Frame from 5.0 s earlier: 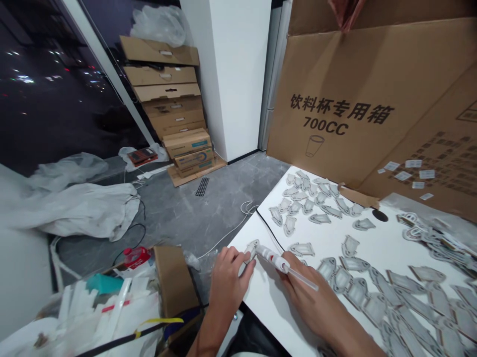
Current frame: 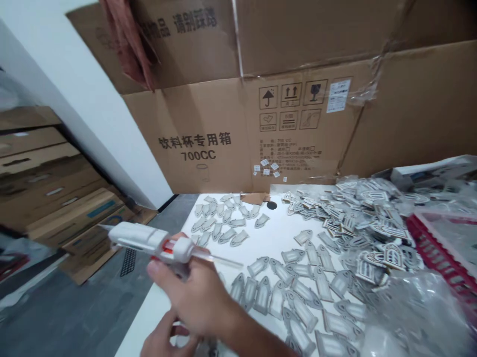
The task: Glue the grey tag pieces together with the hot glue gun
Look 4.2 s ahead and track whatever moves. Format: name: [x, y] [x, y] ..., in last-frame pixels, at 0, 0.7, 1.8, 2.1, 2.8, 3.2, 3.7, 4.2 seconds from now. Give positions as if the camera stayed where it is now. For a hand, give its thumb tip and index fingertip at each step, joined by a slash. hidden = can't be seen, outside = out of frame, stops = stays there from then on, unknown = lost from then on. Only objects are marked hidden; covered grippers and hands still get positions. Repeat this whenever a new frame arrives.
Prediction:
white hot glue gun: [155, 245] [189, 286] outside outside [169, 336] [182, 283] [169, 346] [157, 345]
grey fish-shaped tag: hidden outside outside outside outside outside [141, 354] [144, 356]
right hand: [150, 269]/[155, 262] [174, 307]/[185, 309] outside outside [171, 347]/[183, 347] [162, 300]/[182, 301] outside [161, 354]/outside

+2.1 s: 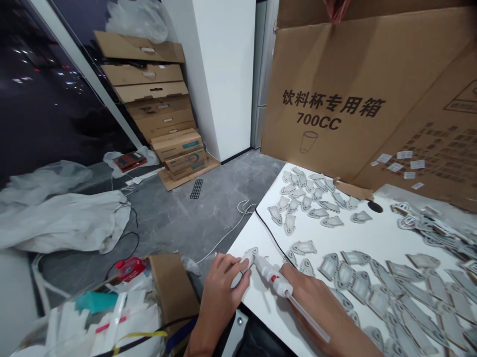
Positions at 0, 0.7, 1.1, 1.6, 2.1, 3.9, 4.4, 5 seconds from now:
white hot glue gun: [274, 278] [276, 253] [331, 223] [285, 261] [274, 254] [359, 192] [360, 180] [349, 183]
grey fish-shaped tag: [247, 262] [248, 262] [246, 269] [248, 251] [249, 254] [275, 257] [317, 240] [354, 224]
left hand: [246, 270]/[251, 265] [246, 269]/[251, 266] [253, 273]/[243, 261] [246, 267]/[249, 248] [252, 260]/[254, 253] [283, 273]/[285, 265] [361, 222]/[367, 221] [290, 254]/[291, 251]
right hand: [285, 298]/[282, 294] [286, 263]/[284, 267] [315, 227]/[315, 237] [295, 271]/[287, 275] [281, 262]/[280, 273] [357, 204]/[334, 205] [359, 204]/[353, 197] [352, 193]/[335, 195]

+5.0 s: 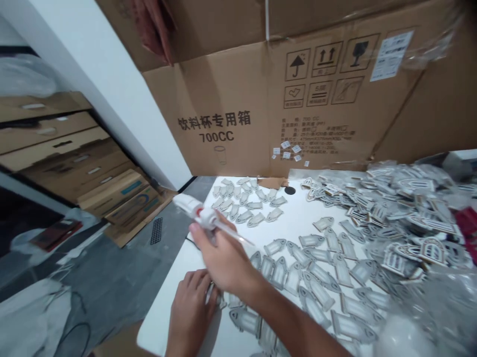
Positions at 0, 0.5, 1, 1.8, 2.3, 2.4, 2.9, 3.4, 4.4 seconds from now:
white hot glue gun: [198, 213] [197, 244] [193, 284] [186, 317] [186, 319] [186, 319] [186, 319] [185, 319] [189, 294]
grey fish-shaped tag: hidden [193, 325] [170, 312] stops
left hand: [212, 286]/[215, 281] [177, 318]/[183, 314] [168, 326]/[172, 319] [166, 327]/[169, 317] [166, 324]/[171, 319] [165, 325]/[170, 319] [166, 325]/[171, 317] [167, 325]/[172, 317] [168, 325]/[166, 304]
right hand: [193, 225]/[192, 228] [186, 258]/[200, 271] [185, 298]/[196, 300] [199, 318]/[196, 326] [206, 315]/[198, 327] [208, 316]/[199, 327] [211, 326]/[196, 327] [208, 328]/[188, 316] [189, 306]/[200, 312]

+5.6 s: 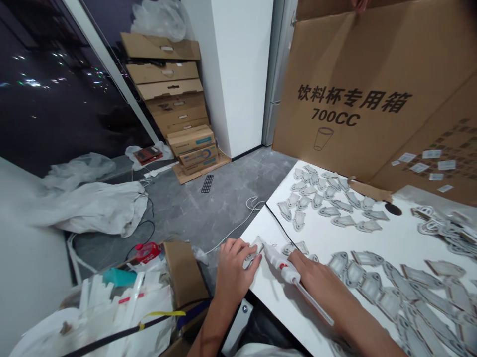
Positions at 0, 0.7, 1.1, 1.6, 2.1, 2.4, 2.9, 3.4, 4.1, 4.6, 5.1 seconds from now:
white hot glue gun: [281, 264] [454, 198] outside [369, 192] [282, 254] [273, 258] [273, 259] [273, 259] [274, 259] [274, 258] [276, 254]
grey fish-shaped tag: [254, 250] [300, 252] [307, 243] [315, 232] [322, 223] stops
grey fish-shaped tag: hidden hidden hidden [274, 244] [256, 245] stops
left hand: [257, 254]/[258, 251] [306, 256]/[305, 251] [327, 227]/[331, 223] [274, 251]/[278, 250] [258, 252]/[262, 249] [256, 254]/[261, 250] [256, 254]/[261, 249] [260, 252]/[262, 248] [257, 255]/[262, 248] stops
right hand: [294, 274]/[290, 277] [452, 192]/[420, 187] outside/[447, 181] [352, 199]/[339, 210] [289, 263]/[291, 270] [288, 267]/[284, 274] [288, 268]/[284, 275] unknown

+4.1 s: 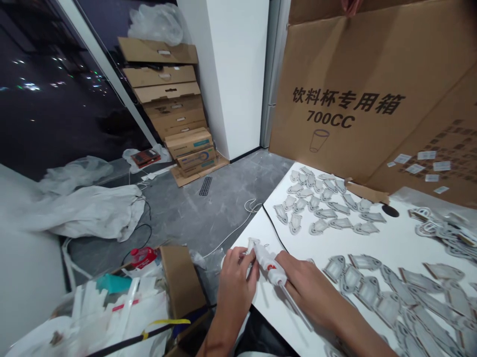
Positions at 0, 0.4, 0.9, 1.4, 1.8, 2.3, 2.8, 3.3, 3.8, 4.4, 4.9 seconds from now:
white hot glue gun: [269, 265] [269, 264] [271, 260] [313, 230] [271, 260] [271, 261] [271, 261] [270, 262] [270, 263] [354, 228] [316, 234]
grey fish-shaped tag: [250, 250] [251, 249] [251, 249] [252, 249] [251, 249] [250, 250] [250, 250] [251, 249] [251, 249] [252, 249] [270, 255]
left hand: [252, 261]/[257, 254] [253, 261]/[258, 253] [253, 261]/[258, 253] [253, 260]/[258, 254] [253, 261]/[258, 253] [253, 262]/[258, 253] [253, 262]/[258, 254] [253, 262]/[258, 254] [253, 262]/[259, 255] [259, 263]/[260, 251] [254, 258]/[257, 236]
right hand: [282, 273]/[278, 279] [281, 272]/[279, 279] [281, 273]/[279, 278] [301, 245]/[304, 255] [281, 270]/[282, 277] [281, 270]/[281, 277] [285, 280]/[281, 276] [300, 300]/[284, 277] [284, 275]/[281, 276] [328, 230]/[317, 242] [307, 240]/[303, 244]

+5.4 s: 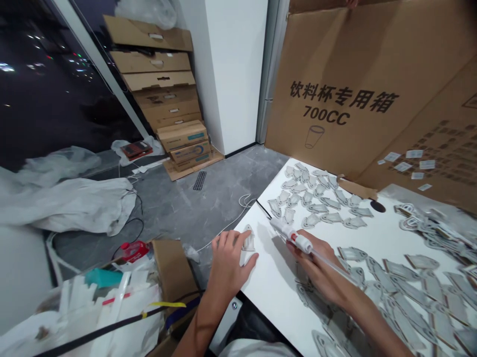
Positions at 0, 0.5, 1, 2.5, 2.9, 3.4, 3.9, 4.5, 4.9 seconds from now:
white hot glue gun: [293, 236] [269, 252] [267, 250] [346, 181] [361, 174] [345, 176] [339, 180] [303, 229] [272, 257]
grey fish-shaped tag: [248, 241] [249, 237] [249, 237] hidden hidden [361, 224] stops
grey fish-shaped tag: [421, 262] [421, 262] [421, 262] [421, 262] [421, 262] [428, 250] [345, 248] [247, 246] [247, 243]
right hand: [292, 243]/[299, 257] [279, 260]/[275, 264] [278, 259]/[275, 264] [339, 189]/[326, 180] [349, 186]/[349, 184] [335, 204]/[345, 186] [333, 199]/[335, 196] [303, 236]/[309, 247] [280, 264]/[277, 267]

